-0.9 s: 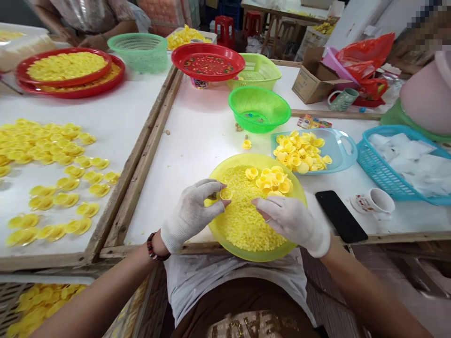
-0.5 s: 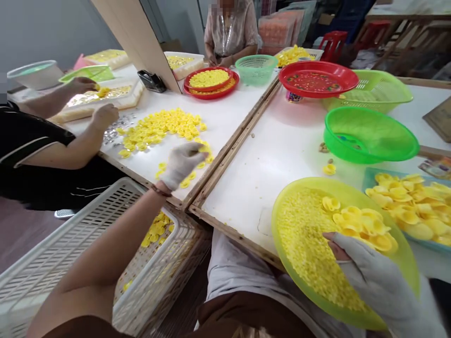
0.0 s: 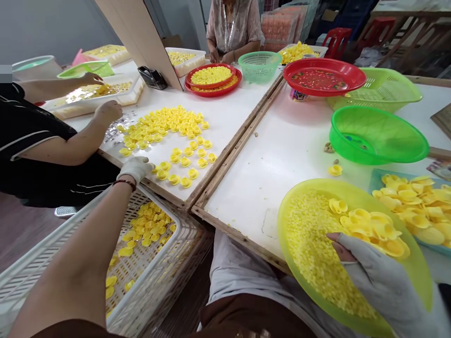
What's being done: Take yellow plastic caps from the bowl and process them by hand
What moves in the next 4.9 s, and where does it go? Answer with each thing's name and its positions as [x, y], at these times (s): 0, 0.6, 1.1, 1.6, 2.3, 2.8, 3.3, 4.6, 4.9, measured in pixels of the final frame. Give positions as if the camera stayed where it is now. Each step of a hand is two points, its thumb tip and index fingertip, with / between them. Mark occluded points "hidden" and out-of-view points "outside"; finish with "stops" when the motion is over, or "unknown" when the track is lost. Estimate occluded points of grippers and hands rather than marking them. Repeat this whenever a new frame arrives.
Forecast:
left hand: [157, 166]/[152, 164] [169, 154]/[156, 157] [171, 168]/[169, 167] [173, 155]/[168, 154] [169, 162]/[164, 161] [176, 163]/[173, 163] [164, 159]/[163, 161] [332, 198]/[337, 195] [338, 204]/[344, 201]
right hand: [342, 248]/[332, 239] [337, 247]/[327, 237] [333, 248]/[326, 239] [334, 248]/[327, 238] [334, 247]/[326, 237] [336, 247]/[327, 237] [335, 248]/[327, 239] [414, 210]/[396, 222] [424, 212]/[401, 223]

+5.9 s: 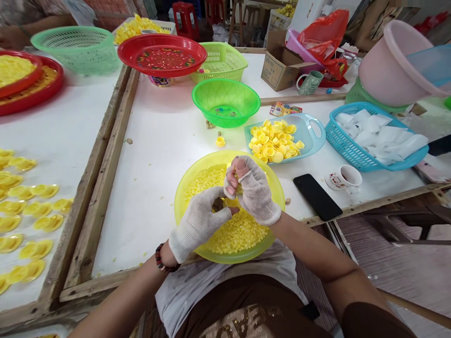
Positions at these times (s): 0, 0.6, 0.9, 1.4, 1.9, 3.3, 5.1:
yellow plastic cap: [232, 201] [218, 199] [201, 205] hidden hidden hidden hidden
left hand: [233, 209]/[228, 205] [223, 204]/[218, 197] [206, 210]/[201, 199] unknown
right hand: [239, 159]/[238, 174] [222, 191]/[220, 198] [231, 191]/[228, 195] [231, 203]/[230, 201] [217, 242]/[220, 224] [234, 154]/[237, 169] [266, 150]/[263, 170]

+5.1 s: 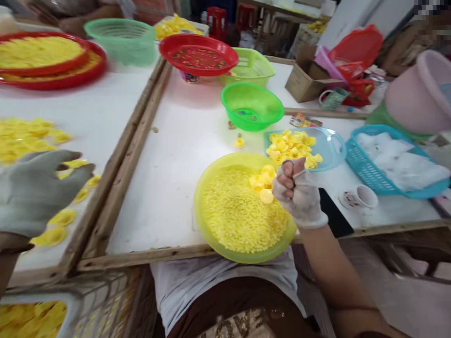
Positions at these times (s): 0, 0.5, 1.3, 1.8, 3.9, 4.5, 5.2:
yellow plastic cap: hidden [276, 185] [253, 198] [239, 194] hidden hidden hidden
yellow plastic cap: hidden hidden hidden hidden [257, 181] [250, 196] [236, 198]
left hand: [103, 165]/[101, 174] [265, 198]/[271, 193] [256, 208]/[253, 198] [239, 199]/[242, 190] [265, 182]/[262, 178] [252, 200]/[248, 195] [235, 194]/[232, 195]
right hand: [299, 157]/[289, 176] [329, 153]/[313, 175] [277, 158]/[270, 177] [243, 196]/[252, 198] [280, 176]/[281, 189] [279, 159]/[277, 172] [256, 191]/[253, 197]

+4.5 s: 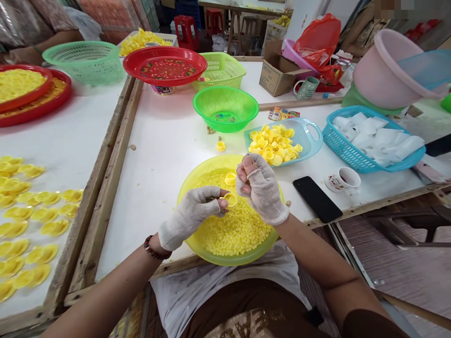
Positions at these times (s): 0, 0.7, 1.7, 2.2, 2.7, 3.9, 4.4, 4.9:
yellow plastic cap: [230, 199] [215, 204] [117, 191] [64, 184] stops
yellow plastic cap: hidden hidden hidden [227, 182] [230, 201] [148, 186] [32, 178] [46, 183]
left hand: [230, 203]/[228, 198] [212, 201]/[211, 201] unknown
right hand: [245, 159]/[248, 172] [232, 194]/[231, 200] [257, 171]/[256, 183] [257, 167]/[256, 182] [241, 167]/[242, 179] [226, 201]/[224, 206] [219, 240]/[218, 227] [234, 186]/[236, 197]

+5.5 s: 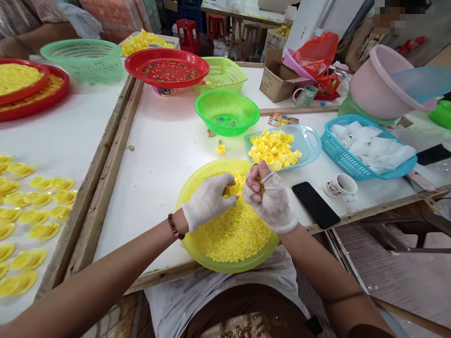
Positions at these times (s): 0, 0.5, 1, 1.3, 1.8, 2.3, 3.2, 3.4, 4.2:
yellow plastic cap: [234, 189] [228, 208] [224, 209] [196, 199] hidden hidden [65, 169] stops
yellow plastic cap: hidden hidden hidden hidden hidden hidden [235, 205] [234, 207] [68, 159]
left hand: [232, 196]/[234, 189] [229, 216]/[229, 204] [223, 219]/[223, 206] [198, 205]/[194, 195] unknown
right hand: [261, 161]/[255, 179] [252, 165]/[248, 184] [227, 197]/[222, 204] [233, 191]/[231, 199] [227, 197]/[226, 203] [206, 242]/[215, 236] [243, 163]/[239, 183] [247, 163]/[242, 183] [216, 240]/[215, 232]

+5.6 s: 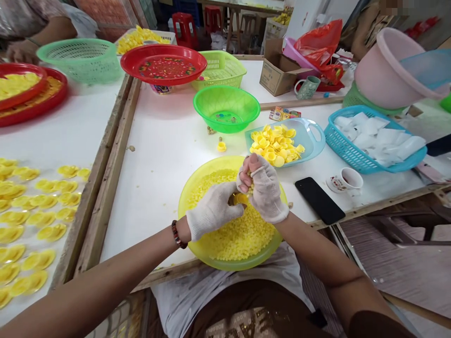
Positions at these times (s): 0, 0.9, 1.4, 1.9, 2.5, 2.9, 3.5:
yellow plastic cap: [240, 199] [156, 166] [34, 169] hidden hidden hidden hidden
yellow plastic cap: hidden hidden hidden hidden [249, 186] [241, 203] [221, 205]
left hand: [237, 206]/[242, 200] [159, 171]/[156, 165] [53, 169]/[30, 172] [137, 132]/[133, 133] [248, 194]/[250, 188] [240, 211]/[241, 202] [221, 209]/[219, 206]
right hand: [254, 152]/[250, 173] [235, 195]/[241, 203] [223, 222]/[227, 224] [217, 225]/[228, 232] [282, 157]/[272, 177] [257, 158]/[249, 176] [220, 209]/[227, 203]

